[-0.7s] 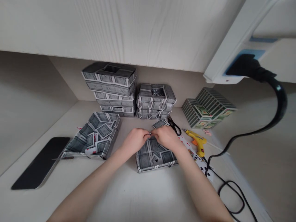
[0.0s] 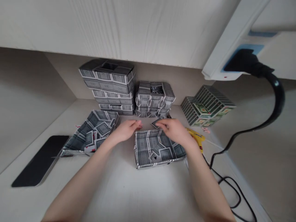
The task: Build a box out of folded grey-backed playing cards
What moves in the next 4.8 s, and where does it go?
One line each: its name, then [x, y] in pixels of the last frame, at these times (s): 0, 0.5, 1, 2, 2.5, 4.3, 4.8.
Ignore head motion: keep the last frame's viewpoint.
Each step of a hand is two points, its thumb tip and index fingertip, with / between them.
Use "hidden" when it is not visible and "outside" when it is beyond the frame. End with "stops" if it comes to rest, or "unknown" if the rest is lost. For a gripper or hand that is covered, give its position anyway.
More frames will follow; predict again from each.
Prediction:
grey playing-card box: [158, 149] [159, 148] [155, 148] [154, 152] [152, 147] [152, 154] [155, 160]
left hand: [142, 123]/[142, 129] [140, 140]/[137, 133] [136, 139]/[136, 130] [136, 137]/[138, 133] [129, 135]/[131, 133] [135, 142]/[134, 133] [124, 132]/[131, 134]
right hand: [159, 124]/[157, 127] [181, 119]/[181, 121] [173, 136]/[169, 134] [174, 135]/[166, 130] [189, 135]/[177, 132] [173, 132]/[165, 127] [181, 135]/[171, 142]

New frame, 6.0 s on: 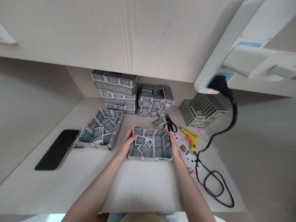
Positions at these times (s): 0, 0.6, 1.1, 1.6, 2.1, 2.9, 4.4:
bunch of small folded card pieces: [144, 146] [144, 146] [144, 146] [139, 148] [138, 147] [139, 151] hidden
left hand: [137, 135]/[137, 126] [133, 132]/[134, 124] [133, 131]/[137, 127] [133, 131]/[139, 129] [134, 131]/[138, 128] [135, 131]/[139, 130] [133, 135]/[139, 136]

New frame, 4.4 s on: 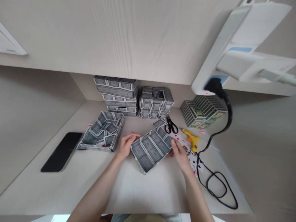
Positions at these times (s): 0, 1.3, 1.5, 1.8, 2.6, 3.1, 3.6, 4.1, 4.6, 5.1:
grey playing-card box: [152, 149] [149, 154] [149, 155] [149, 154] [150, 155] [150, 155] [150, 155] [151, 155] [151, 156] [152, 162]
strip of folded grey cards: [84, 138] [84, 138] [84, 138] [84, 138] [84, 138] [84, 138] [84, 138] [84, 138] [83, 139] [57, 133]
left hand: [135, 137]/[140, 137] [141, 130]/[142, 131] [141, 129]/[141, 132] [141, 128]/[142, 126] [141, 128]/[146, 128] [142, 131]/[146, 131] [141, 130]/[146, 131] [140, 130]/[143, 127] [78, 153]/[80, 146] [55, 144]/[48, 144]
right hand: [174, 143]/[171, 139] [158, 130]/[155, 133] [158, 130]/[155, 133] [158, 130]/[154, 131] [157, 130]/[153, 132] [159, 132]/[153, 131] [160, 131]/[153, 132] [160, 131]/[154, 132] [162, 131]/[156, 132] unknown

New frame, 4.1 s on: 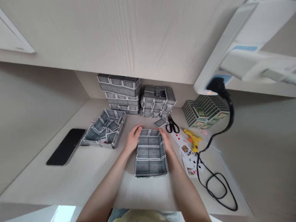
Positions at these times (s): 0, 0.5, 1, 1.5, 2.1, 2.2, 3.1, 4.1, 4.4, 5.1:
grey playing-card box: [151, 154] [151, 154] [152, 160] [152, 167] [158, 163] [160, 163] [155, 136] stops
strip of folded grey cards: [86, 134] [85, 135] [61, 129] [120, 135] [155, 137] [162, 135] [155, 133] [152, 135] [151, 135] [147, 135]
left hand: [140, 128]/[144, 126] [81, 149]/[82, 142] [59, 139]/[53, 139] [111, 142]/[111, 139] [144, 150]/[143, 150] [149, 155]/[149, 148] [138, 153]/[142, 146] [140, 148]/[140, 151] [141, 147]/[141, 147] unknown

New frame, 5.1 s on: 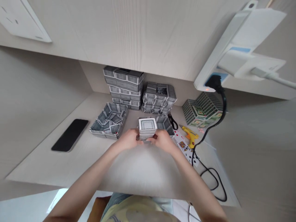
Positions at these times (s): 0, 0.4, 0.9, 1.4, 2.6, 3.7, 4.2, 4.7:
grey playing-card box: [155, 128] [155, 127] [155, 128] [156, 127] [154, 128] [147, 131] [154, 132] [154, 132]
strip of folded grey cards: [147, 128] [150, 127] [149, 126] [148, 128] [145, 131] [152, 129] [160, 132] [160, 132]
right hand: [148, 139]/[150, 139] [151, 137]/[149, 138] [151, 137]/[150, 139] [150, 138]/[151, 138] [153, 138]/[154, 142] [158, 139]/[152, 135] [159, 140]/[159, 142] [160, 141]/[157, 140]

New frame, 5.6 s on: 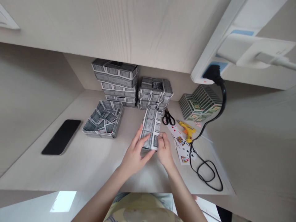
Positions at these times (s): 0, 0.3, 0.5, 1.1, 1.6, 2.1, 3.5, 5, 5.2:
left hand: [151, 151]/[151, 136] [151, 151]/[151, 139] [151, 150]/[152, 142] [152, 151]/[152, 144] [153, 150]/[153, 147] [151, 150]/[152, 146] [151, 150]/[150, 143] [150, 149]/[148, 146] [150, 149]/[148, 145]
right hand: [160, 136]/[158, 140] [159, 138]/[157, 140] [158, 138]/[157, 140] [158, 136]/[158, 140] [157, 136]/[152, 135] [157, 135]/[155, 138] [156, 134]/[154, 138] [156, 136]/[151, 130] [155, 136]/[151, 127]

